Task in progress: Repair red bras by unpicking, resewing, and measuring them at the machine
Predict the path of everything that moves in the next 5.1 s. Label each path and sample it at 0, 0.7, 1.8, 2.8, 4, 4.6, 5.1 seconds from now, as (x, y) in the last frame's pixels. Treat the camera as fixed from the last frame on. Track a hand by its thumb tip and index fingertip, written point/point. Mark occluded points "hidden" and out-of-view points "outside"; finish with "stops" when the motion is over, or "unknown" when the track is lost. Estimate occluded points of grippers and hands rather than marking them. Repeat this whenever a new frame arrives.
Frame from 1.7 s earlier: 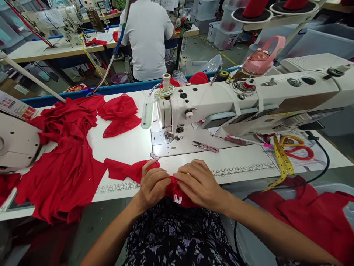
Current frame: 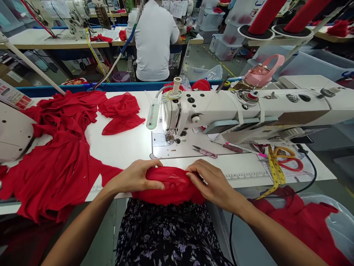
red bra with white label: (169, 185) (172, 181) (170, 188) (167, 190) (159, 192) (167, 191) (172, 193)
left hand: (166, 185)/(164, 174) (162, 166)/(164, 168) (174, 169)/(174, 174) (167, 174)/(170, 169) (162, 179)/(166, 182) (156, 176)/(162, 180) (164, 184)/(171, 184)
right hand: (191, 172)/(188, 176) (196, 168)/(192, 170) (185, 171)/(181, 168) (182, 173)/(179, 176) (167, 189)/(170, 194) (181, 186)/(179, 190) (184, 190)/(180, 190)

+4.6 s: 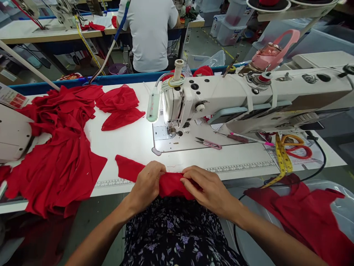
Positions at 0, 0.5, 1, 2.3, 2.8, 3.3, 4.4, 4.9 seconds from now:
red bra with white label: (171, 185) (177, 186) (177, 187) (158, 158) (160, 159) (160, 163) (160, 156) (158, 156)
left hand: (159, 170)/(166, 174) (168, 178)/(175, 178) (165, 185)/(172, 190) (162, 131)/(164, 134) (162, 134)/(165, 135) (164, 146)/(168, 142) (165, 141)/(166, 141) (164, 140)/(166, 142)
right hand: (186, 179)/(183, 183) (189, 183)/(184, 183) (190, 184)/(183, 179) (170, 153)/(169, 147) (170, 151)/(169, 146) unknown

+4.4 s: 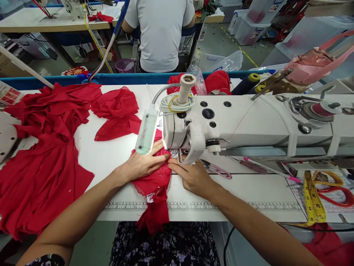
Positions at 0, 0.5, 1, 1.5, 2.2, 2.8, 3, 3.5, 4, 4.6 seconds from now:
red bra with white label: (154, 180) (152, 180) (153, 178) (157, 180) (158, 180) (159, 181) (159, 180) (161, 177) stops
left hand: (162, 161)/(164, 160) (161, 161)/(164, 161) (161, 158)/(162, 159) (162, 162)/(161, 164) (161, 163)/(167, 162) (160, 167)/(169, 163) (160, 164)/(168, 161) (160, 162)/(166, 160) (162, 164)/(170, 158) (161, 164)/(171, 158)
right hand: (185, 170)/(169, 166) (184, 172)/(168, 166) (186, 171)/(168, 162) (183, 171)/(171, 167) (174, 172)/(169, 172) (178, 175)/(171, 175) (179, 174)/(169, 172) (187, 171)/(170, 165) stops

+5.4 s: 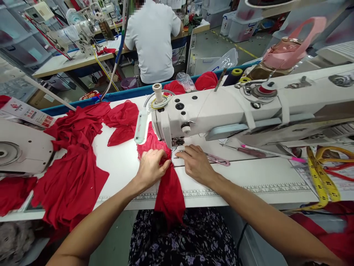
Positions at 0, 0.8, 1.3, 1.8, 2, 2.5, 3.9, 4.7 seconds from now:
red bra with white label: (164, 174) (144, 170) (136, 156) (150, 149) (150, 149) (149, 152) (143, 154) (143, 152)
left hand: (169, 160)/(165, 162) (164, 152)/(164, 156) (163, 153)/(165, 155) (168, 160)/(171, 160) (170, 164)/(169, 162) (172, 168)/(170, 157) (168, 162)/(168, 154) (166, 157)/(168, 153)
right hand: (187, 158)/(176, 156) (138, 186)/(139, 169) (158, 189)/(157, 177) (176, 159)/(169, 157) (174, 163)/(170, 161) (174, 158)/(171, 161) (175, 164)/(168, 158) (176, 159)/(171, 154)

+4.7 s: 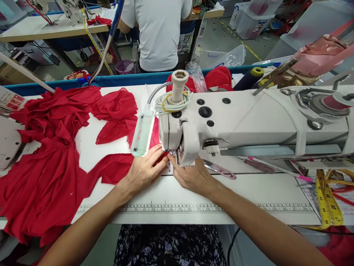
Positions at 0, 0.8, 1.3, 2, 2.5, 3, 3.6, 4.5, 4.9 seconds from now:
red bra with white label: (138, 155) (142, 160) (136, 153) (140, 153) (141, 157) (142, 156) (141, 155) (134, 145) (125, 175)
left hand: (164, 164)/(167, 158) (162, 146)/(157, 153) (166, 156)/(166, 158) (165, 169)/(168, 162) (164, 166)/(168, 162) (161, 162)/(165, 160) (161, 160)/(165, 155) (150, 155)/(150, 156) (121, 175)/(122, 176)
right hand: (177, 167)/(170, 160) (179, 162)/(173, 159) (172, 167)/(169, 161) (178, 166)/(170, 164) (178, 168)/(169, 159) (178, 167)/(168, 157) (190, 158)/(186, 162) (184, 156)/(186, 166) (174, 172)/(169, 171)

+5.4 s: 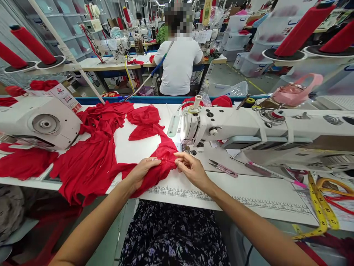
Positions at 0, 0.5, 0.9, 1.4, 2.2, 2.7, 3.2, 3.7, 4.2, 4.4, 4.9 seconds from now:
slim seam ripper: hidden hidden hidden hidden (265, 169) (201, 172) (173, 167) stops
left hand: (164, 162)/(160, 164) (168, 160)/(168, 159) (170, 162)/(168, 168) (172, 162)/(168, 167) (169, 159)/(165, 160) (165, 160)/(164, 166) (164, 160)/(165, 165) (165, 160)/(165, 166) stops
right hand: (176, 161)/(173, 155) (177, 162)/(173, 158) (176, 162)/(172, 158) (177, 162)/(174, 160) (251, 167)/(245, 162) (206, 182)/(197, 166) (178, 176)/(170, 162) (178, 177)/(170, 162) (178, 178)/(169, 164) stops

